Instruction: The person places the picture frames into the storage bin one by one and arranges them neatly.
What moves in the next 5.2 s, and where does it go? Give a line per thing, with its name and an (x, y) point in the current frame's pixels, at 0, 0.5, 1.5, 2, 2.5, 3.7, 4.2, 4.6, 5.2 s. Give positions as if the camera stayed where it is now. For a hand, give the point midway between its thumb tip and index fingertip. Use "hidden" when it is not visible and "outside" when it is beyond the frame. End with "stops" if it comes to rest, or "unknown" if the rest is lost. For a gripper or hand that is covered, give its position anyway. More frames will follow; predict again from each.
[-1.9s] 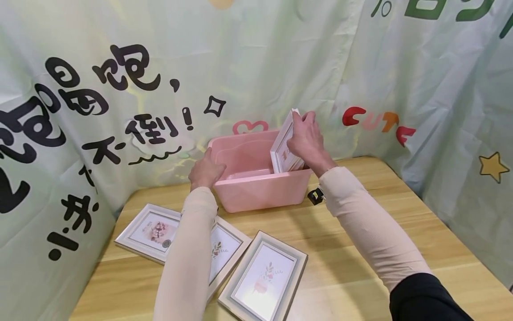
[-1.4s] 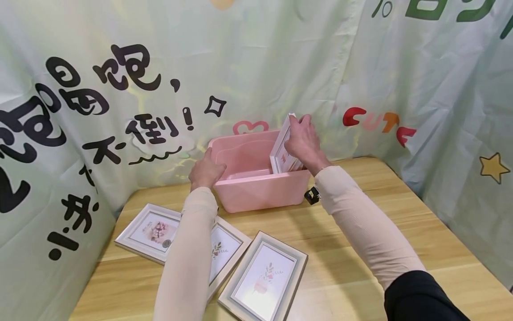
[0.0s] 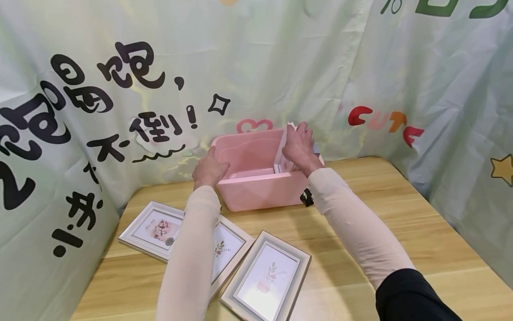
right hand: (293, 137) (293, 140) (293, 143) (289, 143) (281, 148) (273, 171) (269, 186) unknown

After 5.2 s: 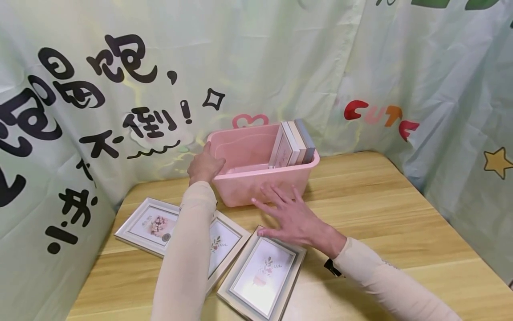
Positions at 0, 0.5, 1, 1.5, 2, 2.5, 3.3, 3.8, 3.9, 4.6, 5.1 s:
beige deer picture frame with blue-gray edges: (262, 274) (262, 274) (262, 274) (260, 273) (260, 273) (263, 270) (266, 268) (271, 258) (272, 257) (274, 251) (274, 250)
right hand: (259, 216) (258, 234) (260, 247) (264, 246) (267, 245) (268, 236) (262, 246) (266, 235) (266, 234) (267, 230) (266, 229)

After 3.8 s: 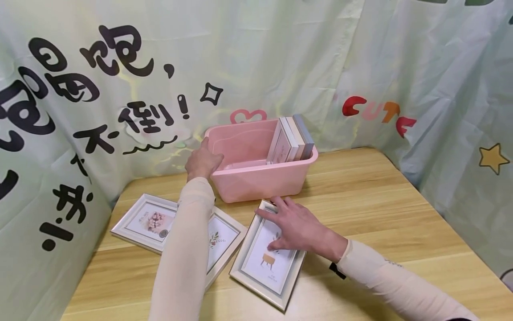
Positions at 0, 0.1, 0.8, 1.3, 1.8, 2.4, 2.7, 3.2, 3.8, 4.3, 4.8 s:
beige deer picture frame with blue-gray edges: (270, 254) (271, 252) (273, 247) (273, 246) (275, 243) (279, 237) (279, 237) (281, 238) (280, 241) (280, 243) (281, 230)
right hand: (265, 231) (265, 230) (266, 226) (265, 225) (266, 222) (268, 213) (267, 212) (266, 218) (269, 224) (269, 226) (272, 213)

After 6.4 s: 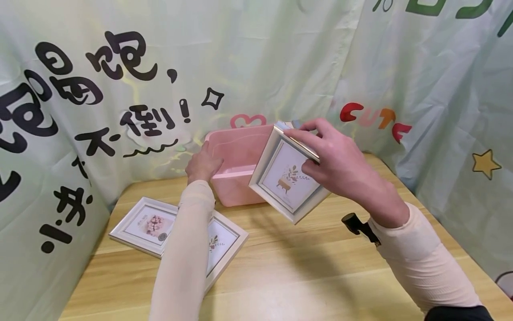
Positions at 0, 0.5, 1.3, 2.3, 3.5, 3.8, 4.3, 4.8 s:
beige deer picture frame with blue-gray edges: (292, 174) (294, 150) (297, 125) (289, 127) (281, 139) (280, 141) (277, 143) (274, 145)
right hand: (302, 145) (313, 123) (323, 98) (309, 103) (295, 116) (294, 118) (290, 121) (285, 123)

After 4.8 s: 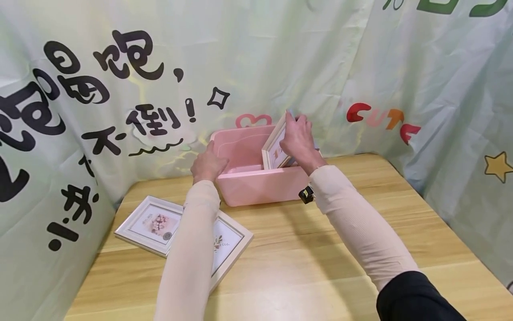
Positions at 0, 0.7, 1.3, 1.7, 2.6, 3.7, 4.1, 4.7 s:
beige deer picture frame with blue-gray edges: (280, 145) (277, 148) (274, 152) (273, 152) (271, 153) (275, 151) stops
right hand: (291, 123) (286, 126) (285, 134) (285, 133) (284, 138) (282, 140) (300, 146) (314, 154)

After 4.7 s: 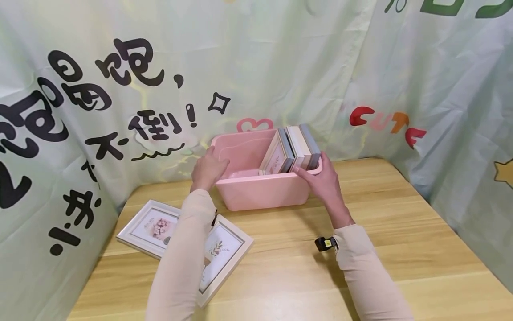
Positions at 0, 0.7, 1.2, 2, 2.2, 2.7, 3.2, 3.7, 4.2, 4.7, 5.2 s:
cream deer picture frame: (212, 255) (212, 255) (212, 255) (212, 255) (216, 253) (218, 253) (219, 254) (221, 246) (223, 242) (226, 238) (226, 236)
left hand: (223, 150) (215, 153) (219, 189) (248, 246) (247, 247) (246, 250) (247, 250) (247, 239) (248, 234) (246, 230) (243, 231)

